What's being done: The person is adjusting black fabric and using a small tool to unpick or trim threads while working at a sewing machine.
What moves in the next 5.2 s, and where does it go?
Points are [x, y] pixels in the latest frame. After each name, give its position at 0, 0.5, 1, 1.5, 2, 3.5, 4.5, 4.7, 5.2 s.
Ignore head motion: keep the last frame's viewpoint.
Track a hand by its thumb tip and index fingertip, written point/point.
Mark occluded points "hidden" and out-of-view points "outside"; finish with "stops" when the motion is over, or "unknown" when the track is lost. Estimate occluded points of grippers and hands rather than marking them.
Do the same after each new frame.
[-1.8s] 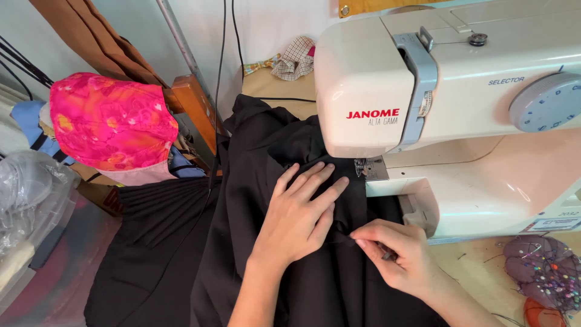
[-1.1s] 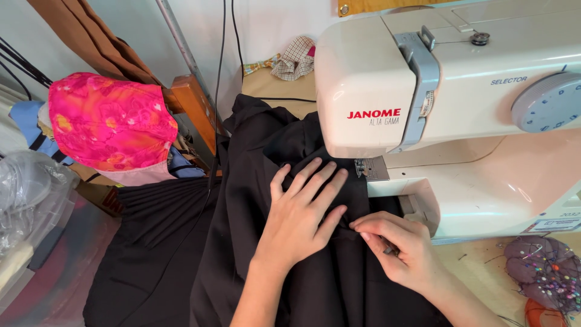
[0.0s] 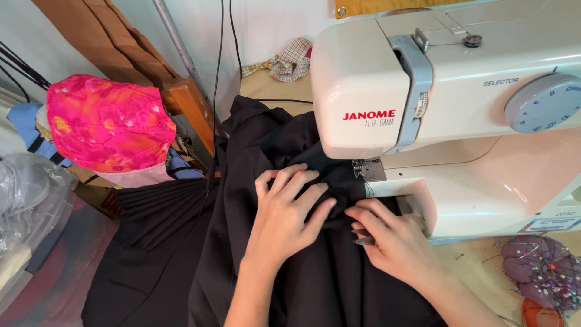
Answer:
yellow-handled thread snips: [365, 240] [391, 245] [375, 264] [403, 271] [394, 268] [376, 280] [381, 269] [379, 266] [377, 259]
left hand: [332, 199]/[324, 189] [314, 190]/[317, 190] [301, 175]/[308, 175] [312, 196]/[339, 176] [340, 209]/[345, 184] [304, 204]/[344, 179] [339, 211]/[341, 175] [334, 207]/[333, 167] [333, 202]/[342, 178]
right hand: [367, 228]/[350, 215] [360, 236]/[354, 240] [363, 235]/[351, 238] [372, 246]/[360, 240] [367, 244]/[365, 242] [359, 250]/[355, 247] [367, 235]/[360, 237] [364, 235]/[357, 233] [383, 231]/[354, 229]

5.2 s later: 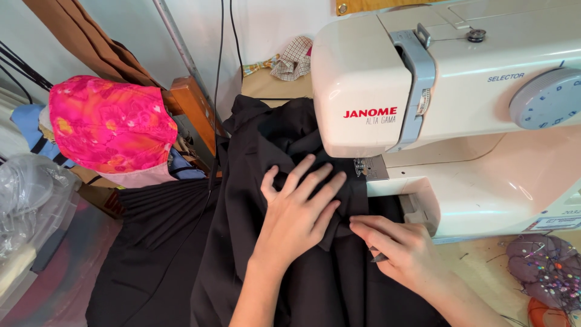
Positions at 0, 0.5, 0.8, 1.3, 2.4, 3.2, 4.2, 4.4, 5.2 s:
yellow-handled thread snips: [379, 256] [383, 251] [397, 261] [388, 271] [381, 278] [396, 251] [390, 231] [389, 231] [375, 251]
left hand: [334, 199]/[343, 175] [333, 239]/[344, 220] [312, 189]/[308, 200] [284, 179]/[285, 193] [344, 204]/[343, 179] [332, 200]/[348, 196] [332, 200]/[341, 169] [332, 200]/[339, 168] [327, 205]/[336, 179]
right hand: [384, 229]/[355, 226] [390, 219]/[356, 217] [380, 229]/[368, 227] [354, 240]/[360, 227] [363, 248]/[359, 244] [366, 234]/[359, 230] [363, 220]/[356, 219] [362, 221]/[358, 220] [356, 226]/[352, 224]

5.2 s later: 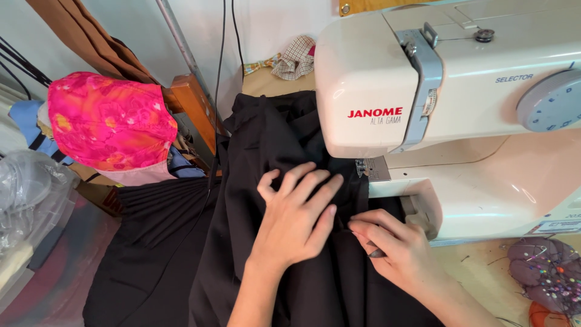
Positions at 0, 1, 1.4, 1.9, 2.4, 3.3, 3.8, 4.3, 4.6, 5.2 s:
yellow-handled thread snips: [377, 252] [388, 244] [389, 237] [391, 233] [390, 225] [388, 254] [395, 225] [396, 229] stops
left hand: [330, 205]/[339, 179] [347, 210]/[342, 175] [345, 209]/[340, 172] [339, 200]/[335, 165] [323, 212]/[329, 187] [346, 225]/[342, 203] [341, 248]/[320, 259] [347, 207]/[333, 216] [339, 211]/[319, 206] [313, 207]/[338, 183]
right hand: [358, 227]/[354, 224] [361, 230]/[359, 230] [363, 225]/[360, 224] [364, 219]/[360, 218] [366, 213]/[361, 214] [356, 242]/[357, 237] [363, 219]/[374, 232] [361, 227]/[369, 229] [361, 224]/[371, 227] [356, 228]/[378, 236]

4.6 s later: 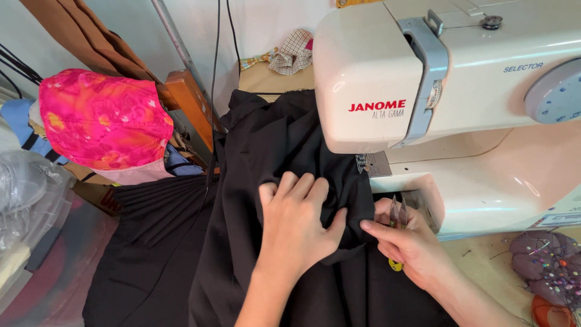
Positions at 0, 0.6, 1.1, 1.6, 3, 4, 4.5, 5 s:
left hand: [340, 211]/[320, 207] [314, 207]/[339, 183] [353, 196]/[346, 167] [348, 200]/[346, 175] [337, 193]/[339, 163] [314, 195]/[341, 183] [333, 205]/[337, 171] [345, 210]/[333, 161]
right hand: [362, 224]/[373, 226] [358, 227]/[380, 235] [356, 230]/[383, 231] [358, 229]/[383, 231] [360, 214]/[385, 226] [357, 223]/[348, 221] [361, 222]/[349, 211] [359, 226]/[347, 204]

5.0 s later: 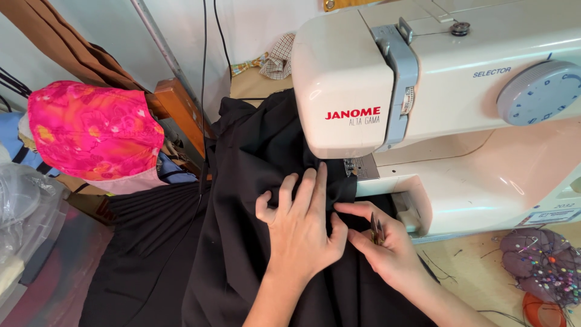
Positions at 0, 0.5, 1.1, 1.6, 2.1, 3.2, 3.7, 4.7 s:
yellow-handled thread snips: [377, 233] [383, 229] [384, 225] [376, 233] [391, 224] [379, 234] stops
left hand: [333, 215]/[320, 166] [324, 223]/[333, 190] [319, 220]/[330, 183] [289, 225]/[284, 239] [324, 206]/[315, 215] [300, 221]/[329, 181] [317, 210]/[328, 176] [341, 211]/[336, 181]
right hand: [349, 230]/[337, 208] [352, 225]/[341, 202] [355, 225]/[341, 200] [344, 231]/[341, 217] [356, 215]/[358, 201] [347, 226]/[377, 239] [350, 220]/[370, 236] [353, 217]/[371, 233]

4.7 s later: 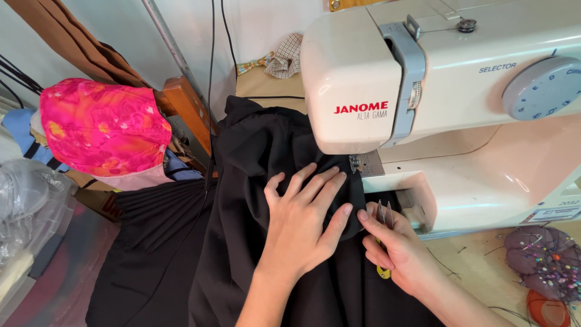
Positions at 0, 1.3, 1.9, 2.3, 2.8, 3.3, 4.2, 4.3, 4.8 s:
yellow-handled thread snips: [383, 229] [383, 229] [384, 260] [385, 230] stops
left hand: [348, 205]/[342, 176] [340, 202]/[339, 178] [324, 204]/[334, 187] [314, 190]/[328, 188] [304, 196]/[318, 174] [332, 202]/[348, 184] [325, 206]/[344, 188] [316, 202]/[341, 180] [340, 211]/[347, 179]

